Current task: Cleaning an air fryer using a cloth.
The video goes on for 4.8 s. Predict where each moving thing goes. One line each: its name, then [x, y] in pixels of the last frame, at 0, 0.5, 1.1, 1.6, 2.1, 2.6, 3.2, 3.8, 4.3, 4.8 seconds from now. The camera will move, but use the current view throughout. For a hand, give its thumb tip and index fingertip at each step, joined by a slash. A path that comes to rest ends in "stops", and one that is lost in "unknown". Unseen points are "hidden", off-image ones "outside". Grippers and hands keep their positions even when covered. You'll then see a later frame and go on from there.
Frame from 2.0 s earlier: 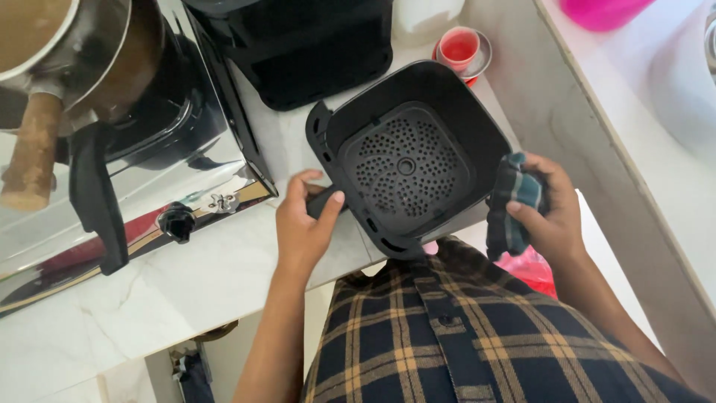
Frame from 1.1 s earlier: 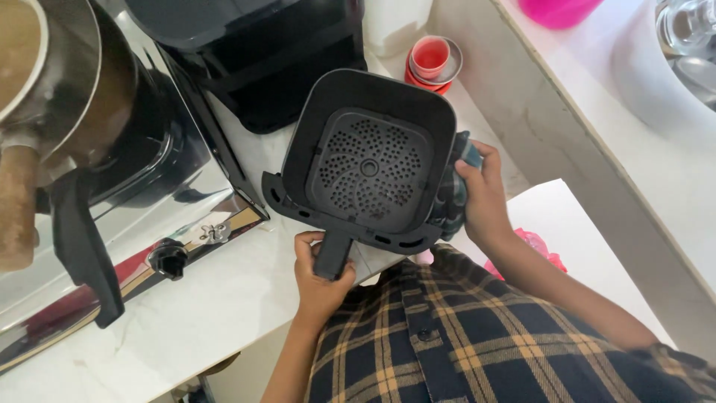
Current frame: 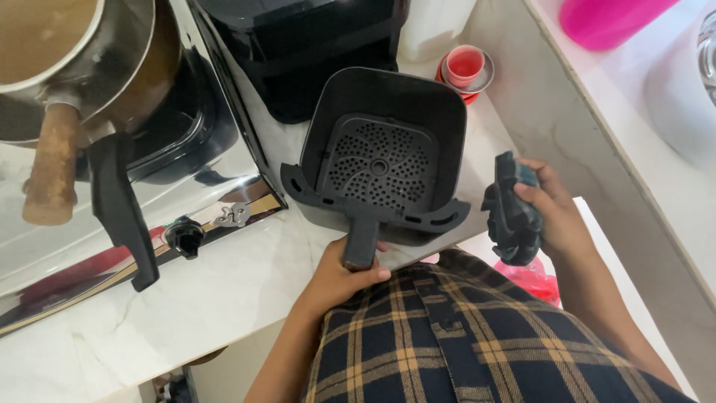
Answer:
black air fryer basket: [380, 157] [392, 143] [395, 135] [395, 139] [386, 140] [391, 141] [379, 156] [386, 161] [389, 159] [393, 150]
teal plaid cloth: [512, 210] [493, 166] [474, 168] [500, 180] [479, 201] [523, 122] [421, 195] [482, 175] [472, 195] [538, 199]
left hand: [388, 275]/[383, 253] [422, 209]/[437, 219] [421, 178]/[440, 203] [418, 179]/[439, 205] [411, 167]/[433, 193] [415, 185]/[443, 207] [457, 262]/[448, 258] [452, 262]/[441, 260] [452, 261]/[442, 251] [442, 196]/[439, 190]
right hand: [521, 188]/[515, 164] [463, 174]/[496, 140] [452, 187]/[469, 153] [485, 179]/[512, 147] [464, 198]/[489, 168] [512, 121]/[534, 68] [395, 186]/[386, 147] [460, 166]/[456, 127] [468, 190]/[453, 147] [541, 189]/[538, 148]

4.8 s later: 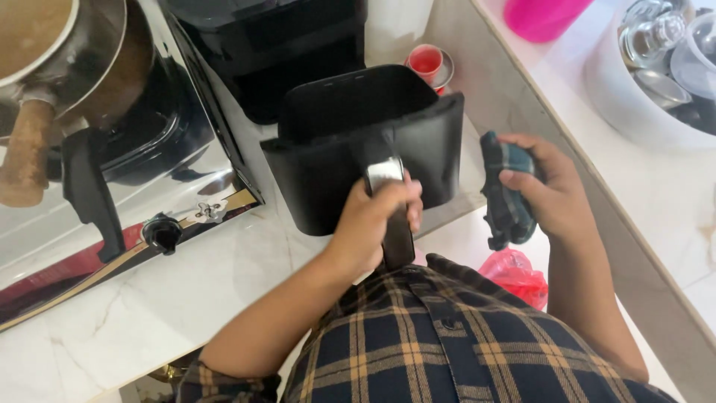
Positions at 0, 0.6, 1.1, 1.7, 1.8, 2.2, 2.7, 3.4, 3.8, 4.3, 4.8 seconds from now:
black air fryer basket: [364, 148] [366, 117] [366, 102] [360, 93] [359, 88] [357, 91] [357, 96] [368, 178] [359, 179] [354, 186] [348, 204]
teal plaid cloth: [508, 190] [488, 175] [435, 151] [431, 144] [409, 158] [384, 181] [440, 170] [485, 173] [481, 157] [473, 183] [478, 222]
left hand: [413, 190]/[411, 185] [388, 68]/[392, 84] [364, 31]/[373, 41] [348, 18]/[373, 32] [342, 18]/[373, 30] [340, 19]/[384, 43] [337, 42]/[392, 57] [315, 260]/[352, 261] [314, 279]/[323, 273] [280, 277]/[290, 266] [241, 250]/[265, 247]
right hand: [510, 181]/[505, 141] [479, 176]/[485, 127] [415, 156]/[447, 124] [425, 146]/[456, 118] [393, 160]/[423, 136] [368, 197]/[367, 187] [454, 144]/[464, 125] [496, 148]/[486, 133] [479, 125]/[453, 117] [480, 155]/[440, 130] [474, 209]/[438, 173]

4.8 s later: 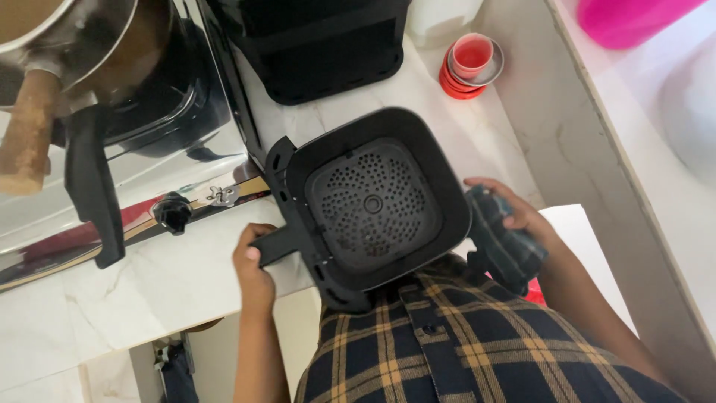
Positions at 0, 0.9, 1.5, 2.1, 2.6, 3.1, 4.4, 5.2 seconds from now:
black air fryer basket: [367, 206] [351, 215] [374, 215] [378, 217] [375, 220] [376, 210] [392, 200] [414, 198]
teal plaid cloth: [503, 240] [437, 137] [349, 140] [379, 120] [377, 126] [470, 198] [506, 91] outside
left hand: [251, 247]/[275, 240] [292, 231]/[263, 194] [302, 234]/[270, 195] [292, 234]/[265, 198] [286, 236]/[263, 201] [291, 229]/[263, 194] [329, 220]/[290, 206] [329, 75]/[253, 5]
right hand: [502, 226]/[466, 179] [427, 128]/[415, 99] [317, 162]/[299, 124] [333, 110]/[345, 116] [352, 118]/[341, 122] [444, 171]/[443, 159] [528, 66]/[522, 9] outside

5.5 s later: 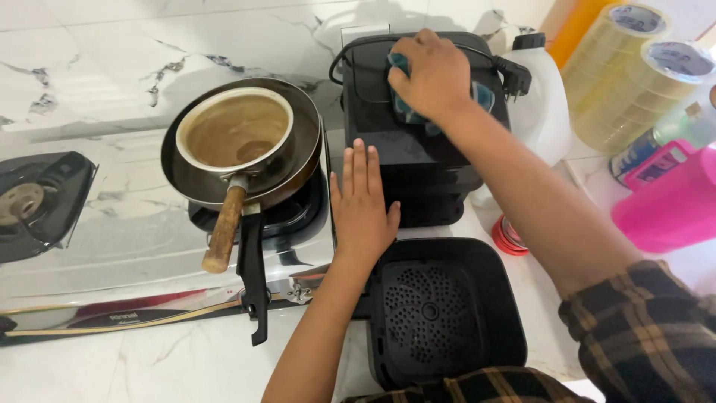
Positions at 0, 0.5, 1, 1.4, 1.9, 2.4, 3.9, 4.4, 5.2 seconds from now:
teal plaid cloth: [434, 96] [474, 115] [376, 101] [412, 114] [490, 103] [431, 106] [403, 51] [392, 69] [443, 120]
left hand: [392, 203]/[367, 149] [390, 206]/[366, 147] [390, 212]/[365, 152] [456, 146]/[424, 95] [510, 73]/[487, 34] [454, 146]/[404, 102] [382, 28]/[368, 37] [380, 68]/[345, 51] [451, 196]/[454, 144]
right hand: [398, 71]/[398, 54] [443, 94]/[447, 76] [333, 83]/[332, 66] [398, 129]/[388, 91] [473, 67]/[478, 46] [414, 132]/[406, 112] [370, 38]/[373, 35] [356, 68]/[351, 59] [434, 170]/[441, 134]

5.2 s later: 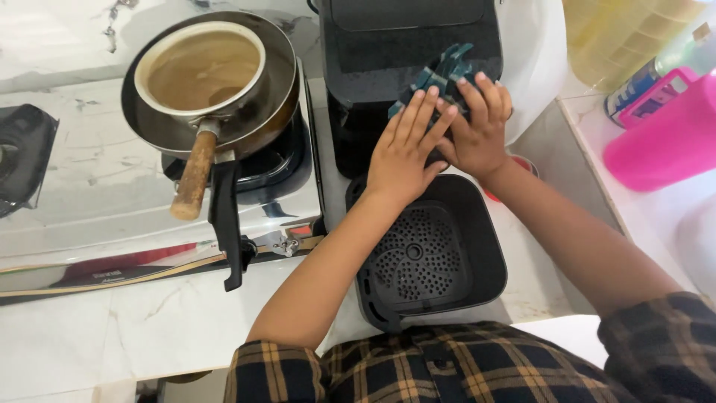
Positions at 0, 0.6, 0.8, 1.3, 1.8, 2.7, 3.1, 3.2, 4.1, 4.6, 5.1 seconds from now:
black air fryer basket: [427, 249] [427, 249] [427, 249] [427, 249] [427, 249] [427, 249] [427, 249] [427, 249] [431, 257] [429, 247] [431, 213]
teal plaid cloth: [439, 81] [334, 125] [363, 123] [421, 99] [393, 96] [345, 40] [320, 52] [329, 63] [521, 147] [561, 278] [536, 269]
left hand: [445, 162]/[449, 107] [377, 178]/[310, 141] [407, 184]/[341, 137] [472, 182]/[430, 107] [440, 175]/[385, 110] [352, 84]/[313, 68] [374, 99]/[313, 70] [385, 105]/[322, 72] [373, 279]/[336, 284] [383, 307]/[382, 312] [422, 296]/[428, 292]
right hand: [428, 134]/[436, 96] [325, 155]/[308, 138] [354, 162]/[342, 135] [426, 122]/[425, 105] [389, 128]/[389, 113] [336, 86]/[329, 61] [330, 101]/[321, 73] [337, 105]/[327, 76] [556, 131]/[546, 132] [590, 253]/[562, 259] [561, 255]/[539, 244]

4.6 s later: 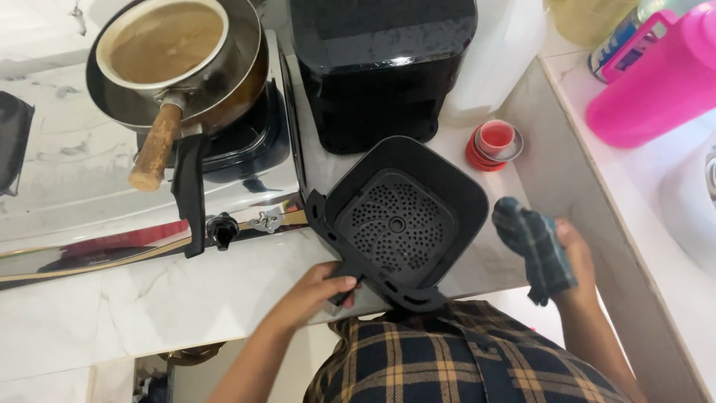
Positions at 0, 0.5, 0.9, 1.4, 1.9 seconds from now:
black air fryer basket: [401, 222] [401, 187] [399, 176] [399, 157] [391, 137]
teal plaid cloth: [535, 249] [511, 241] [514, 223] [507, 214] [441, 205]
left hand: [351, 281]/[354, 287] [390, 270]/[398, 266] [411, 254]/[415, 255] [429, 206]/[427, 201] [409, 156]/[408, 162]
right hand: [563, 222]/[537, 229] [535, 225]/[516, 216] [541, 206]/[513, 203] [538, 184]/[523, 190] [459, 178]/[440, 182]

